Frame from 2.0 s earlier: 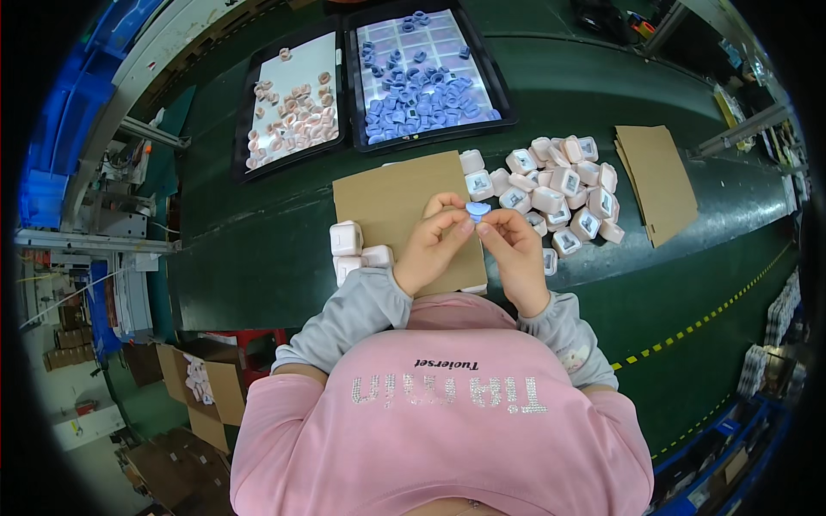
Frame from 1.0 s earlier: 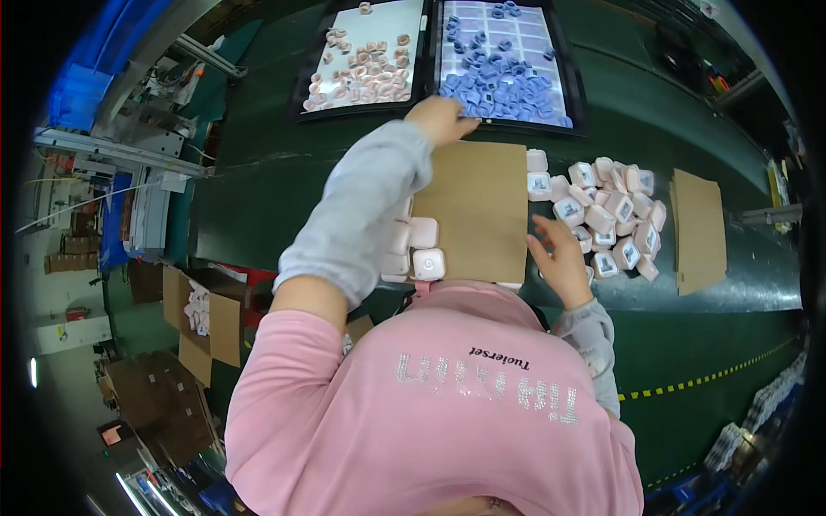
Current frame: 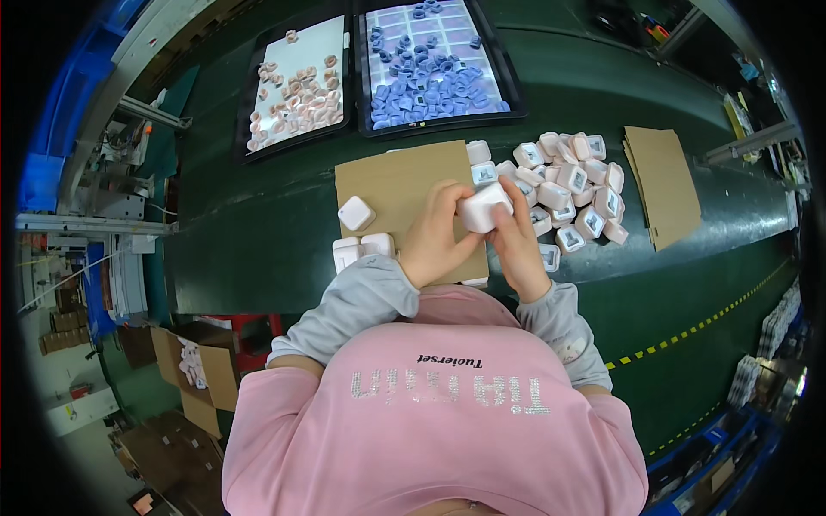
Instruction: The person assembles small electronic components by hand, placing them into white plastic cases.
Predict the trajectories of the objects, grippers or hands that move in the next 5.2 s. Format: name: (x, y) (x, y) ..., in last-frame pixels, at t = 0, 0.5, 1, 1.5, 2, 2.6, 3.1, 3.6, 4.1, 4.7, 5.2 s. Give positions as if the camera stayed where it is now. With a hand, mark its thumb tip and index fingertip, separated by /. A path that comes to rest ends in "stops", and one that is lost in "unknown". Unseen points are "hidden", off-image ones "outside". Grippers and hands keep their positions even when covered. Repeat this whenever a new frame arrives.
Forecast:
white hinged plastic case: (484, 209) (487, 216) (485, 235) (515, 232) (535, 233) (554, 261) stops
small blue component: hidden hidden hidden (502, 233) (453, 179) hidden hidden hidden hidden hidden hidden
white hinged plastic case: (355, 213) (355, 213) (355, 213) (355, 213) (355, 213) (355, 213) (429, 203) (485, 219) (510, 225) (518, 221) (518, 237)
small blue component: hidden hidden hidden hidden hidden hidden hidden hidden (509, 224) (508, 229) (511, 241)
left hand: (482, 237)/(470, 191) (485, 249)/(484, 209) (472, 258)/(492, 216) (462, 229)/(489, 208) (471, 197)/(465, 185) (409, 172)/(405, 154) (419, 222)/(424, 187) (476, 239)/(491, 197) (477, 238)/(494, 214) (512, 255)/(503, 225) (509, 259)/(501, 236)
right hand: (500, 202)/(495, 186) (491, 236)/(500, 184) (472, 245)/(491, 204) (543, 213)/(499, 195) (565, 230)/(542, 227) (565, 250)/(581, 232) (493, 219)/(485, 205) (486, 227)/(502, 184) (542, 207)/(505, 201) (522, 217)/(514, 199) (524, 222)/(503, 214)

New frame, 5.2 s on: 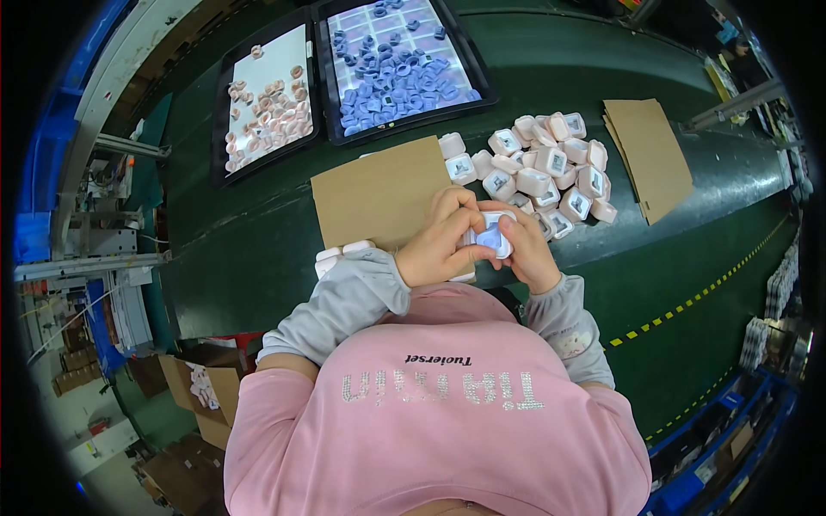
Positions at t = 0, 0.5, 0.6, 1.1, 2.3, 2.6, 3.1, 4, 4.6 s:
white hinged plastic case: (490, 233) (526, 208) (549, 213) (545, 189) stops
small blue component: (488, 236) (454, 171) (426, 150) hidden hidden hidden hidden hidden hidden
white hinged plastic case: (325, 267) (325, 267) (327, 269) (337, 275) (444, 209) (444, 207) (455, 234) (482, 230) (468, 223)
left hand: (488, 255)/(477, 233) (454, 186)/(444, 171) (428, 154)/(424, 151) (366, 263)/(373, 219) (458, 225)/(433, 172) (451, 212)/(452, 202) (457, 248)/(451, 198) (472, 250)/(462, 230) (465, 239)/(455, 225)
right hand: (499, 216)/(478, 208) (555, 200)/(541, 193) (568, 196)/(564, 191) (569, 226)/(578, 209) (481, 206)/(465, 177) (451, 231)/(481, 171) (455, 257)/(466, 192) (479, 225)/(473, 198) (479, 199)/(463, 213)

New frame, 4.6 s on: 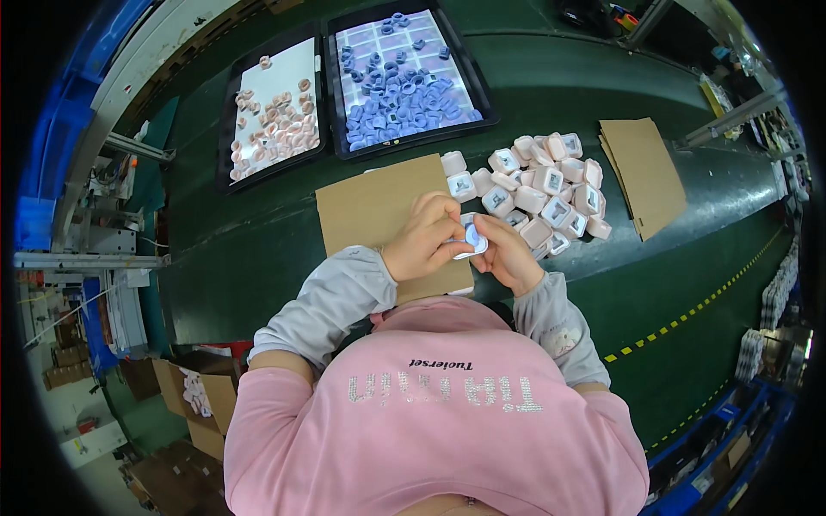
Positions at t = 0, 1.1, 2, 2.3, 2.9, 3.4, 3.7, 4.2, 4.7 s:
white hinged plastic case: (471, 236) (464, 215) (463, 207) stops
white hinged plastic case: hidden (369, 269) (436, 242) (438, 248) (460, 238) (467, 244) (465, 254) (465, 257) (480, 238)
small blue component: hidden hidden hidden hidden (459, 238) (461, 247) (464, 256) (460, 255) (420, 187)
left hand: (466, 252)/(458, 239) (365, 286)/(379, 252) (431, 250)/(445, 210) (431, 251)/(452, 218) (443, 247)/(454, 226) (469, 263)/(457, 243) (467, 271)/(454, 250) (460, 274)/(452, 255) (425, 202)/(417, 190)
right hand: (480, 214)/(464, 227) (468, 210)/(458, 197) (448, 266)/(441, 221) (445, 271)/(441, 228) (486, 226)/(468, 200) (466, 231)/(468, 215) (470, 233)/(462, 224) (467, 235)/(454, 235) (499, 227)/(500, 221)

